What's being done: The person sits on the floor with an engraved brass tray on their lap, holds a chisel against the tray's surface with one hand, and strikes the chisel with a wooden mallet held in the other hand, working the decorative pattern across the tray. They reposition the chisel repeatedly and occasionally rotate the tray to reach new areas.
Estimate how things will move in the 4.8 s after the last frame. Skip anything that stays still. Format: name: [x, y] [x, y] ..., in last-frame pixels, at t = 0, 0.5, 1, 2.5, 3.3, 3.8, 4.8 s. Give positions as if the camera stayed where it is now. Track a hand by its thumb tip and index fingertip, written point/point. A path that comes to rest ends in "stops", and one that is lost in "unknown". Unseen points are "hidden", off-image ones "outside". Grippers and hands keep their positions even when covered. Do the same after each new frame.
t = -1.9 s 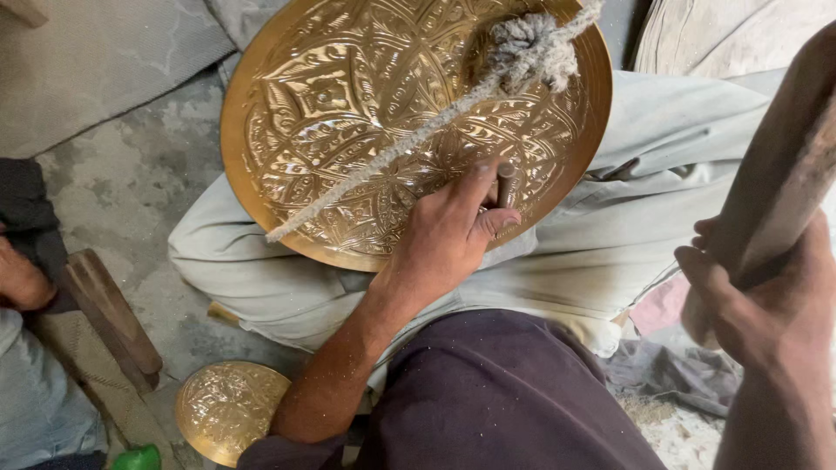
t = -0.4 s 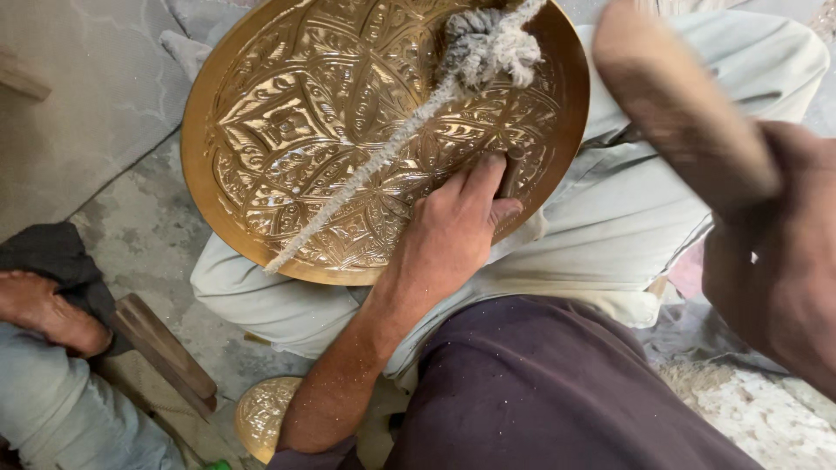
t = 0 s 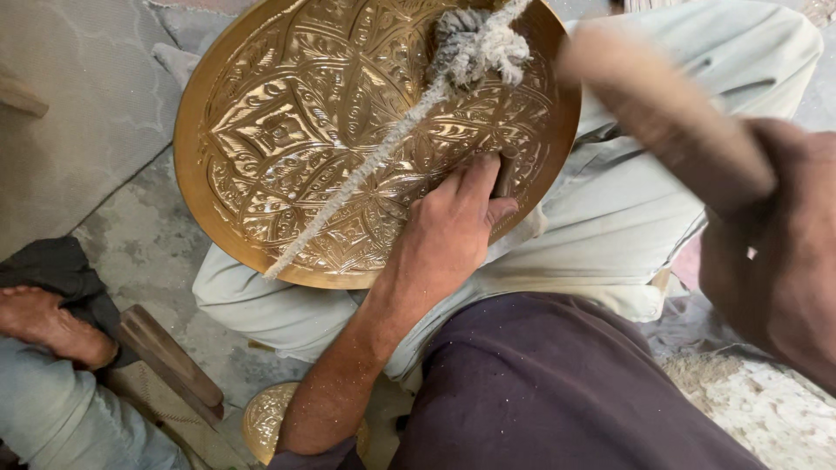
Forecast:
wooden mallet stick: [682, 128] [630, 172] [636, 175] [635, 193] [642, 189] [684, 163] [640, 198]
left hand: [514, 204]/[496, 166] [515, 207]/[494, 171] [510, 209]/[496, 169] [510, 205]/[499, 172] [513, 210]/[500, 173] [518, 215]/[496, 177] [524, 223]/[494, 185]
right hand: [731, 173]/[743, 116] [732, 214]/[715, 164] [739, 206]/[712, 157] [726, 242]/[697, 186] [741, 249]/[725, 183] [711, 235]/[744, 163] [706, 255]/[697, 193]

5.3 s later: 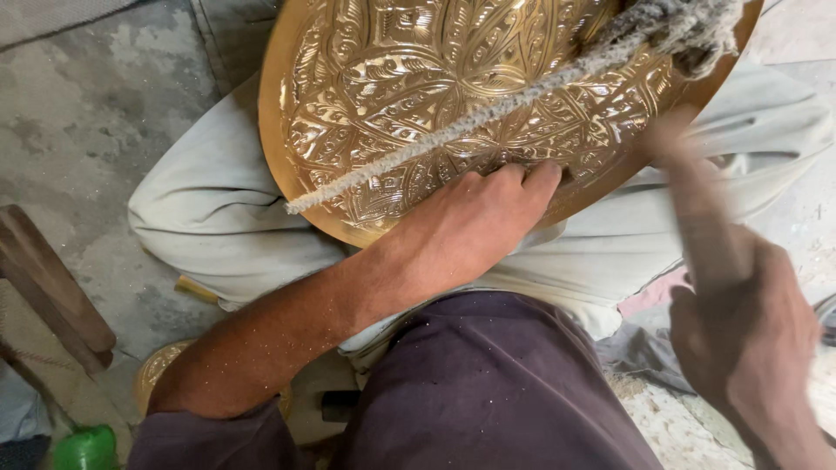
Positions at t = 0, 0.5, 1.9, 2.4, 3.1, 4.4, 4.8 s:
large engraved brass tray: [496, 86] [496, 86] [496, 86] [496, 86] [473, 110] [467, 84] [467, 84]
wooden mallet stick: [703, 215] [641, 235] [637, 240] [723, 270] [546, 294] [537, 250] [522, 254]
small metal chisel: [566, 174] [561, 177] [552, 180] [347, 237] [220, 135] [346, 261] [343, 274]
left hand: [550, 213]/[539, 178] [555, 225]/[527, 186] [504, 207]/[512, 189] [387, 252]/[365, 209] [271, 144]/[239, 124] [389, 269]/[339, 234] [384, 283]/[340, 252]
right hand: [691, 291]/[739, 248] [682, 306]/[693, 246] [661, 309]/[655, 248] [660, 301]/[700, 284] [668, 54]/[702, 14] [493, 182]/[476, 165] [468, 199]/[453, 184]

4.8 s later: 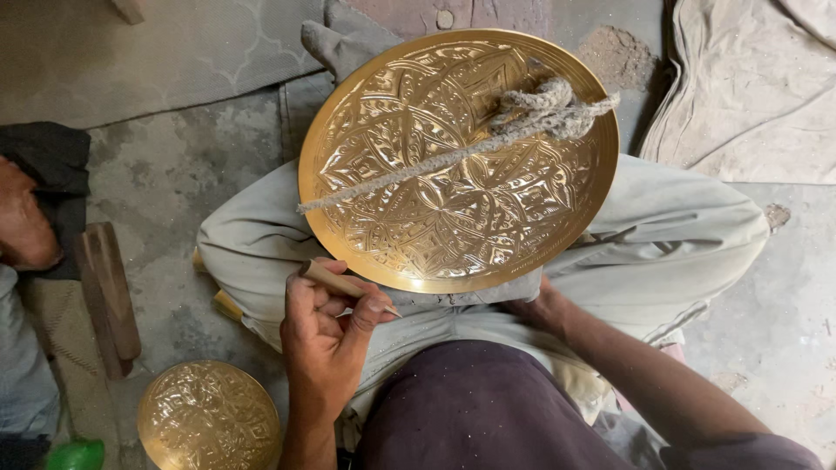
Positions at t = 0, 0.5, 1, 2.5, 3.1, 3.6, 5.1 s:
wooden mallet stick: [507, 309] [633, 357] [785, 262] [645, 255] [667, 218] [624, 253] [675, 239]
small metal chisel: [345, 286] [395, 249] [522, 224] [532, 233] [526, 225] [524, 230] [532, 232]
left hand: [375, 298]/[346, 269] [424, 269]/[402, 251] [534, 256]/[518, 230] [535, 256]/[528, 220] [528, 257]/[526, 220] [523, 257]/[519, 226] [532, 261]/[529, 225]
right hand: [463, 256]/[453, 244] [668, 388]/[634, 343] [728, 322]/[752, 289] [720, 285]/[720, 244] [707, 289]/[721, 247] [712, 289]/[722, 251] [700, 313]/[693, 269]

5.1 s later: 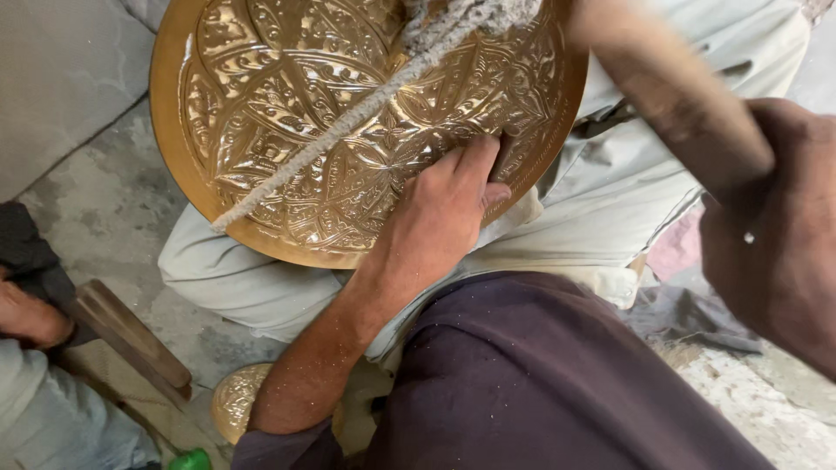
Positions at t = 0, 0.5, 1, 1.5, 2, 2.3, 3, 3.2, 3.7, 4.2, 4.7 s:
wooden mallet stick: [682, 102] [659, 126] [630, 154] [685, 117] [670, 136] [644, 162] [662, 150] [650, 156] [664, 151] [650, 167] [679, 144]
small metal chisel: [502, 155] [512, 153] [512, 153] [516, 142] [516, 144] [516, 145] [508, 159] [510, 154] [505, 156] [500, 160] [499, 162]
left hand: [511, 189]/[495, 148] [508, 182]/[498, 153] [500, 176]/[498, 143] [497, 177]/[498, 147] [503, 189]/[495, 155] [502, 189]/[498, 152] [498, 200]/[493, 163] [501, 198]/[493, 164] [481, 194]/[483, 167] [488, 204]/[480, 171] [483, 200]/[475, 172]
right hand: [728, 186]/[712, 132] [730, 196]/[729, 131] [727, 189]/[716, 131] [715, 204]/[714, 137] [711, 208]/[688, 151] [711, 223]/[691, 163] [683, 230]/[696, 156] [671, 226]/[690, 149] [671, 228]/[703, 165] [673, 248]/[707, 172] [661, 247]/[660, 174]

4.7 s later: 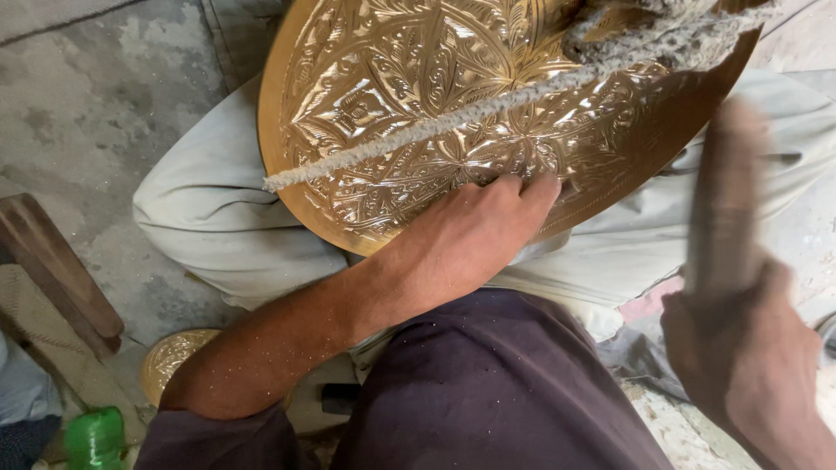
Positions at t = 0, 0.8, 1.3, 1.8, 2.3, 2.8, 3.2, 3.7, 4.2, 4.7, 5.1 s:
large engraved brass tray: [502, 94] [502, 94] [502, 94] [485, 115] [488, 125] [491, 100] [490, 101] [502, 93] stops
wooden mallet stick: [725, 215] [660, 243] [715, 281] [654, 173] [653, 161] [691, 123] [705, 69] outside outside [796, 197] [795, 145]
small metal chisel: [566, 189] [560, 193] [366, 202] [386, 69] outside [248, 205] [201, 204] [255, 261] [500, 203] [568, 186] [573, 171]
left hand: [539, 223]/[535, 192] [522, 225]/[526, 197] [419, 221]/[384, 193] unknown
right hand: [683, 306]/[696, 237] [665, 316]/[703, 260] [651, 301]/[694, 280] [603, 182]/[657, 119] [586, 186]/[666, 111] [612, 170]/[636, 126] [664, 113]/[705, 4] [720, 182]/[751, 128] [749, 259]/[813, 215] [747, 250]/[810, 198] [793, 209]/[834, 151]

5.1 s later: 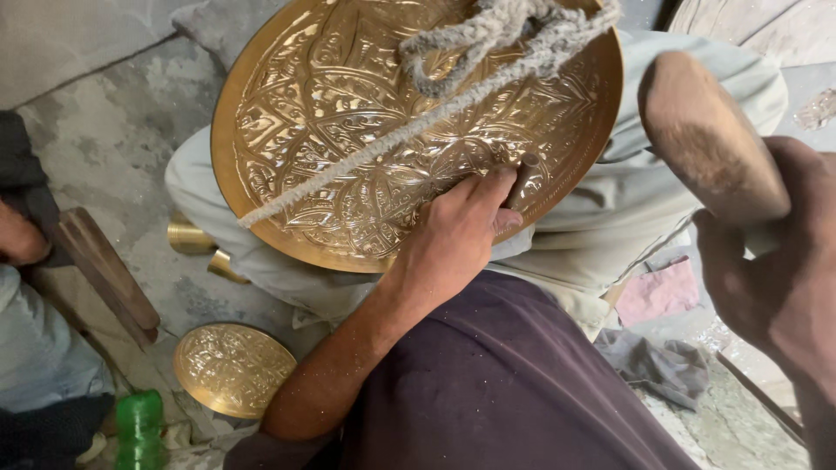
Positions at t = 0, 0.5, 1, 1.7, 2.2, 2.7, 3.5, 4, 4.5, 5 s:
wooden mallet stick: [718, 150] [711, 156] [667, 164] [642, 171] [603, 211] [610, 201] [606, 224] [681, 186] [599, 219] [604, 220]
small metal chisel: [521, 179] [520, 184] [511, 191] [508, 194] [501, 201] [500, 195] [499, 200] [505, 197] [503, 198] [501, 202]
left hand: [520, 214]/[515, 179] [513, 211]/[517, 176] [505, 213]/[508, 179] [502, 220]/[503, 185] [495, 219]/[502, 187] [495, 224]/[500, 189] [497, 224]/[496, 195] [501, 227]/[498, 194] [499, 229]/[495, 198] [492, 230]/[486, 204]
right hand: [723, 211]/[751, 155] [743, 224]/[757, 167] [711, 232]/[724, 175] [698, 257]/[718, 208] [693, 255]/[698, 200] [690, 262]/[689, 206] [687, 272]/[691, 216] [675, 257]/[699, 201] [670, 273]/[678, 229] [673, 284]/[683, 219]

